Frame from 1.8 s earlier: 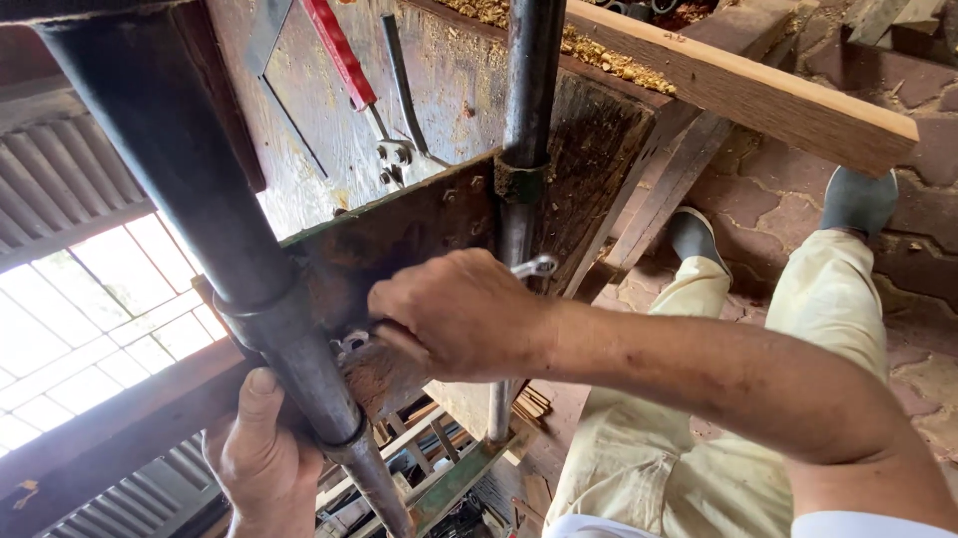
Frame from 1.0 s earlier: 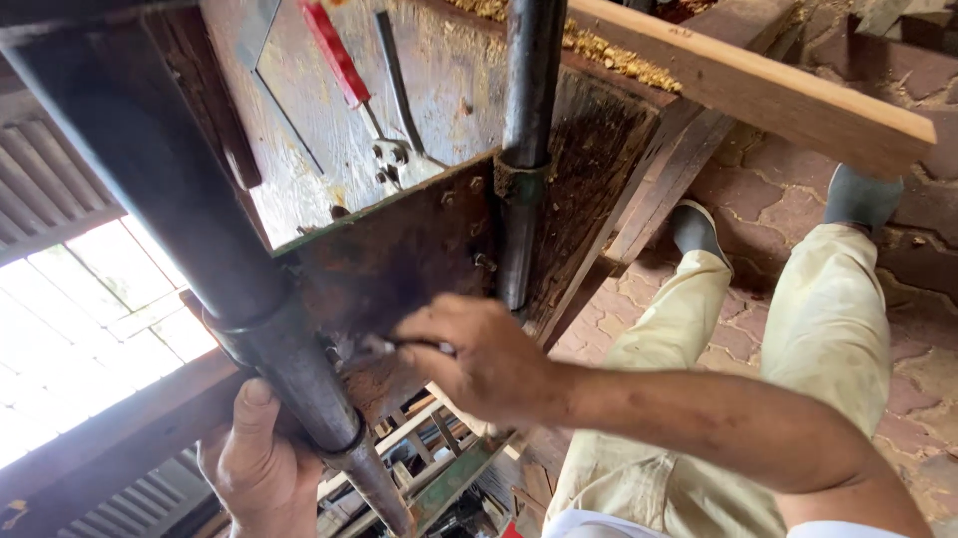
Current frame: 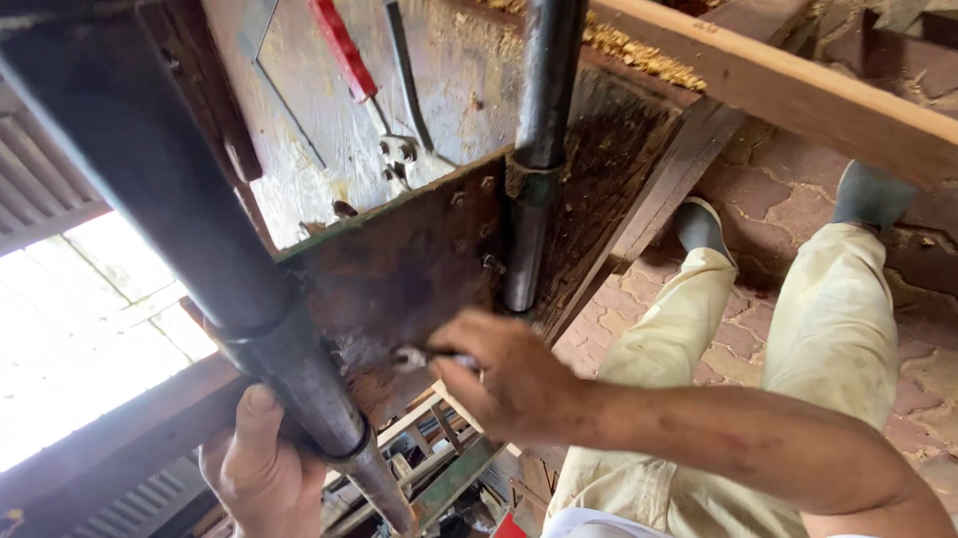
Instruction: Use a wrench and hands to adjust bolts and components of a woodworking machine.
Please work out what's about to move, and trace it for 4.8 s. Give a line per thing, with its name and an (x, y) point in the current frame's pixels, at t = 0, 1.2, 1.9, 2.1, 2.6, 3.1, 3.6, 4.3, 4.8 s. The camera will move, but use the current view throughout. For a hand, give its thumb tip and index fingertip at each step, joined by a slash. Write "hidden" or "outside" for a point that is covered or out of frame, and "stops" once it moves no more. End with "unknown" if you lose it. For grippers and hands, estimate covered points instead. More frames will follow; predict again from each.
silver combination wrench: (464, 362) (447, 304) (435, 368) (450, 312) (439, 315) (426, 373) (435, 282) (467, 338) (59, 516)
left hand: (253, 392)/(262, 354) (252, 389)/(282, 375) (253, 397)/(276, 366) (256, 397)/(283, 388) (252, 401)/(276, 375) (255, 401)/(279, 380) (250, 400)/(266, 366) (277, 390)/(286, 347) (348, 381)/(364, 346)
right hand: (439, 366)/(436, 370) (383, 334)/(397, 328) (401, 369)/(403, 384) (379, 338)/(407, 342) (347, 365)/(382, 355) (395, 375)/(401, 386) (348, 346)/(364, 332) (441, 359)/(455, 350) outside/(68, 441)

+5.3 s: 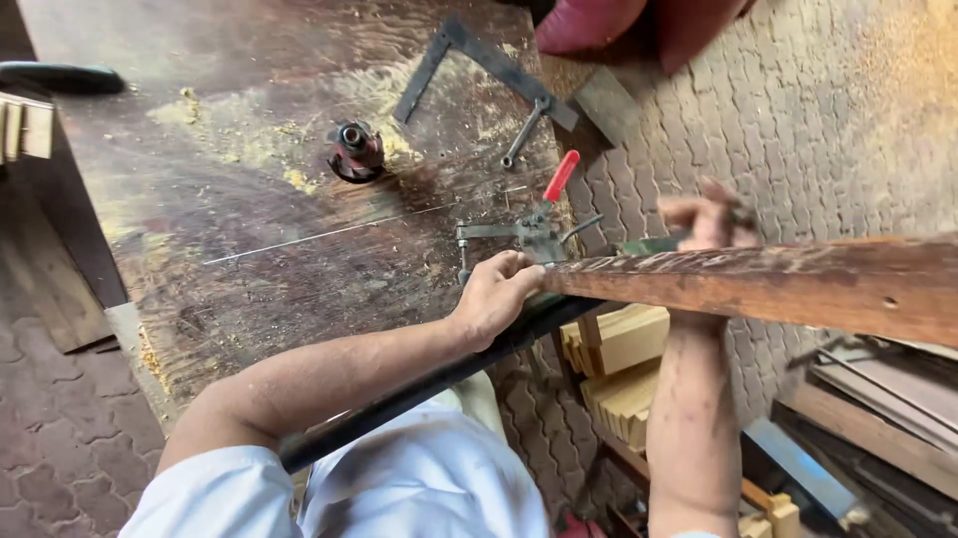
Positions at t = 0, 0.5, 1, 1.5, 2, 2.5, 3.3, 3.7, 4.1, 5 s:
silver combination wrench: (718, 220) (543, 206) (569, 249) (504, 262) (461, 279) (498, 275) (595, 255) (656, 253) (585, 365) (541, 356)
left hand: (542, 272)/(544, 270) (537, 218)/(550, 221) (548, 248)/(545, 254) (490, 276)/(492, 283) (467, 291)/(467, 293) (477, 298)/(480, 299) (584, 271)/(588, 263) (575, 331)/(575, 300) (535, 302)/(536, 283) (494, 295)/(481, 300)
right hand: (716, 209)/(700, 196) (595, 211)/(581, 205) (645, 232)/(618, 209) (689, 267)/(644, 232) (697, 266)/(644, 226) (682, 278)/(624, 254) (627, 241)/(614, 224) (653, 250)/(636, 248) (582, 365)/(576, 355) (530, 346)/(526, 321)

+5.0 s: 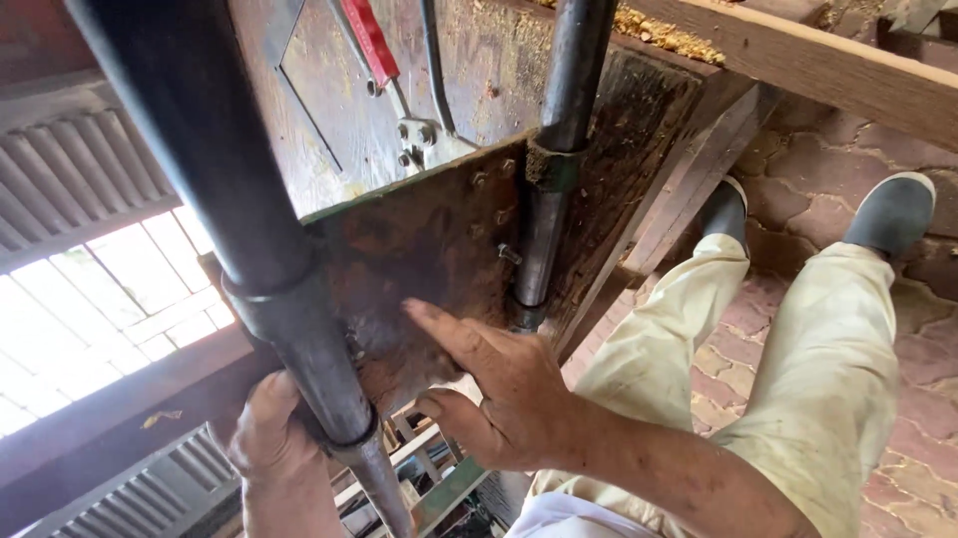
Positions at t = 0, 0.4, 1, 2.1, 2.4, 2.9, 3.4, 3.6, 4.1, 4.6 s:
silver combination wrench: (471, 388) (438, 394) hidden (486, 295) (486, 329) (482, 349) (428, 393) (499, 364) (493, 339) (479, 333)
small metal nut: (356, 351) (357, 355) (345, 369) (380, 347) (385, 361) (380, 370) (385, 388) (389, 373) (387, 371) (363, 346)
left hand: (284, 383)/(327, 371) (280, 397)/(325, 383) (273, 408)/(312, 398) (298, 414)/(343, 386) (305, 424)/(338, 381) (287, 431)/(317, 397) (293, 444)/(347, 395) (288, 448)/(322, 402) (273, 442)/(308, 403) (259, 403)/(301, 384)
right hand: (426, 389)/(412, 342) (404, 399)/(403, 379) (417, 457)/(431, 388) (409, 346)/(433, 326) (413, 366)/(428, 358) (431, 353)/(433, 351) (405, 416)/(405, 412) (447, 375)/(447, 370) (417, 369)/(426, 367) (416, 334)/(420, 335)

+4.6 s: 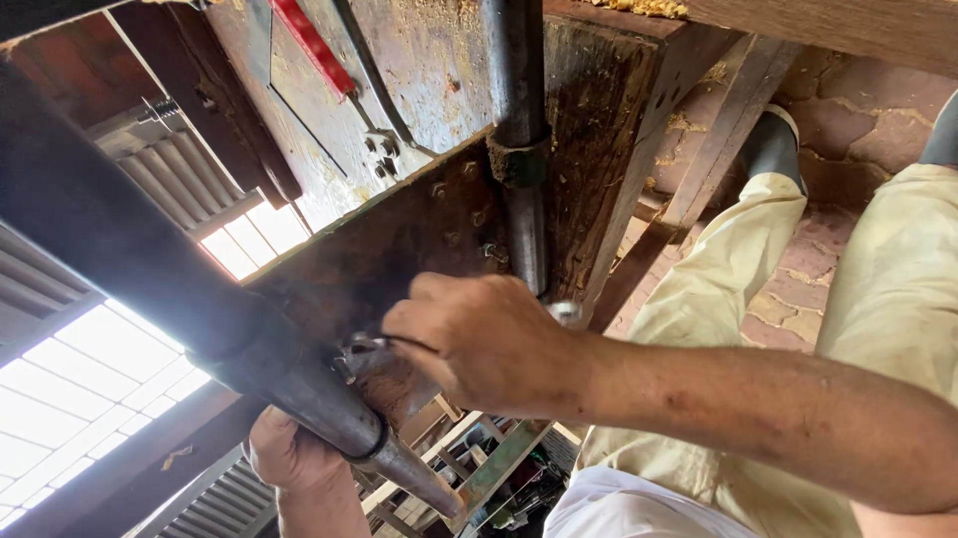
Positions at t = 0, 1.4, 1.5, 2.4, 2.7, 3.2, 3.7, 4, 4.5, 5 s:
silver combination wrench: (461, 333) (574, 283) (576, 293) outside (383, 476) outside (565, 484) (494, 473) (529, 357) (551, 322)
left hand: (281, 412)/(317, 391) (348, 385)/(412, 339) (353, 389)/(415, 343) (510, 481)/(466, 411) (391, 491)/(383, 456) outside (614, 536)/(613, 537) (481, 463)/(473, 454) (495, 334)/(492, 336) (517, 295)/(520, 281)
right hand: (394, 343)/(403, 341) (541, 281)/(547, 264) (548, 294)/(554, 279) outside/(303, 531) outside (307, 450)/(283, 389) (331, 446)/(320, 381) (308, 471)/(305, 397) (368, 171)/(400, 164) (408, 238)/(442, 216)

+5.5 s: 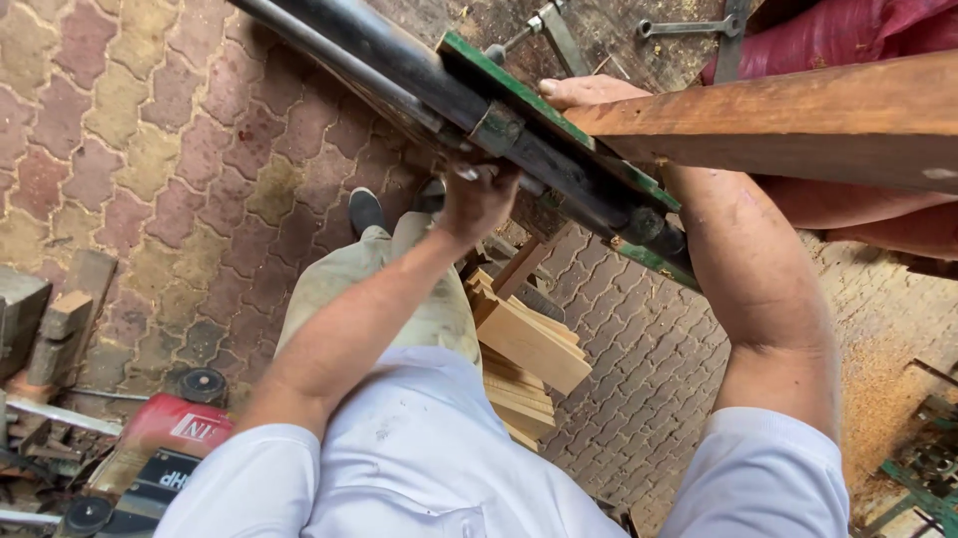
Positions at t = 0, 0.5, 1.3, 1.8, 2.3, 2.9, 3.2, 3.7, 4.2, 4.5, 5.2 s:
silver combination wrench: (482, 172) (473, 212) (558, 214) (431, 130) (445, 132) (431, 133) (435, 123) (504, 189) (431, 141) (429, 126) (447, 133)
left hand: (523, 155)/(522, 166) (498, 192)/(497, 185) (567, 201)/(555, 197) (472, 137)/(490, 130) (486, 138)/(497, 147) (482, 134)/(488, 136) (489, 125)/(494, 127) (528, 170)/(531, 175) (479, 136)/(490, 138) (483, 124)/(496, 129) (500, 145)/(506, 144)
right hand: (553, 83)/(544, 112) (546, 84)/(539, 105) (543, 102)/(533, 110) (549, 82)/(537, 98) (554, 108)/(530, 91) (545, 89)/(533, 96) (544, 88)/(533, 100) (545, 90)/(535, 93) (557, 117)/(536, 99) (548, 89)/(537, 92) (545, 98)/(534, 94)

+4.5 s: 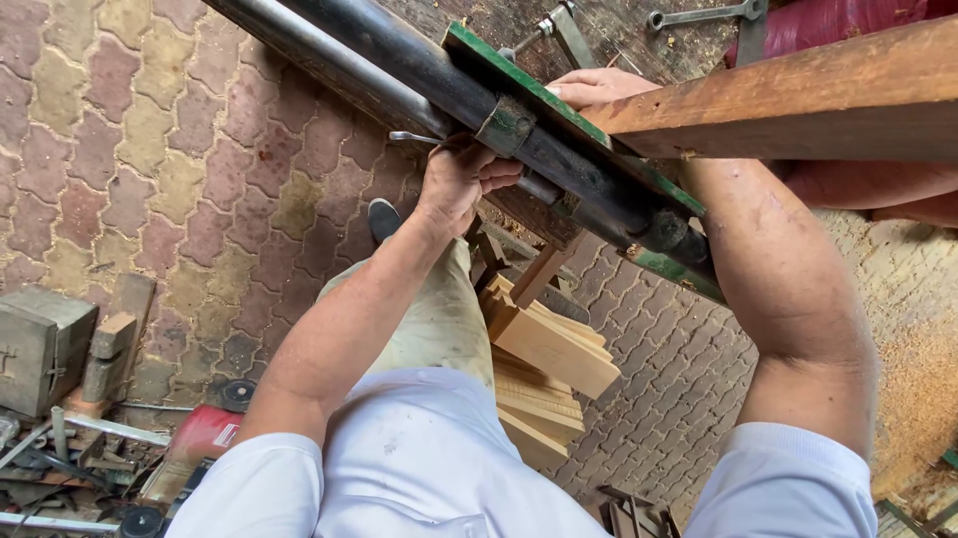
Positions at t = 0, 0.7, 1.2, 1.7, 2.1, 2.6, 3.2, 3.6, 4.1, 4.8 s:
silver combination wrench: (437, 142) (455, 148) (446, 152) (520, 222) (441, 155) (478, 181) (539, 243) (580, 265) (443, 158) (567, 213)
left hand: (492, 136)/(505, 140) (510, 157)/(516, 155) (506, 151)/(513, 155) (534, 204)/(530, 199) (500, 166)/(507, 164) (518, 175)/(510, 189) (548, 218)/(545, 215) (573, 245)/(564, 256) (464, 156)/(479, 154) (587, 206)/(588, 186)
right hand: (557, 96)/(546, 98) (554, 106)/(544, 101) (550, 99)/(543, 98) (551, 92)/(543, 95) (548, 101)/(543, 97) (545, 98)/(540, 99) (566, 136)/(535, 103) (568, 127)/(540, 103) (563, 124)/(534, 101) (572, 131)/(540, 100)

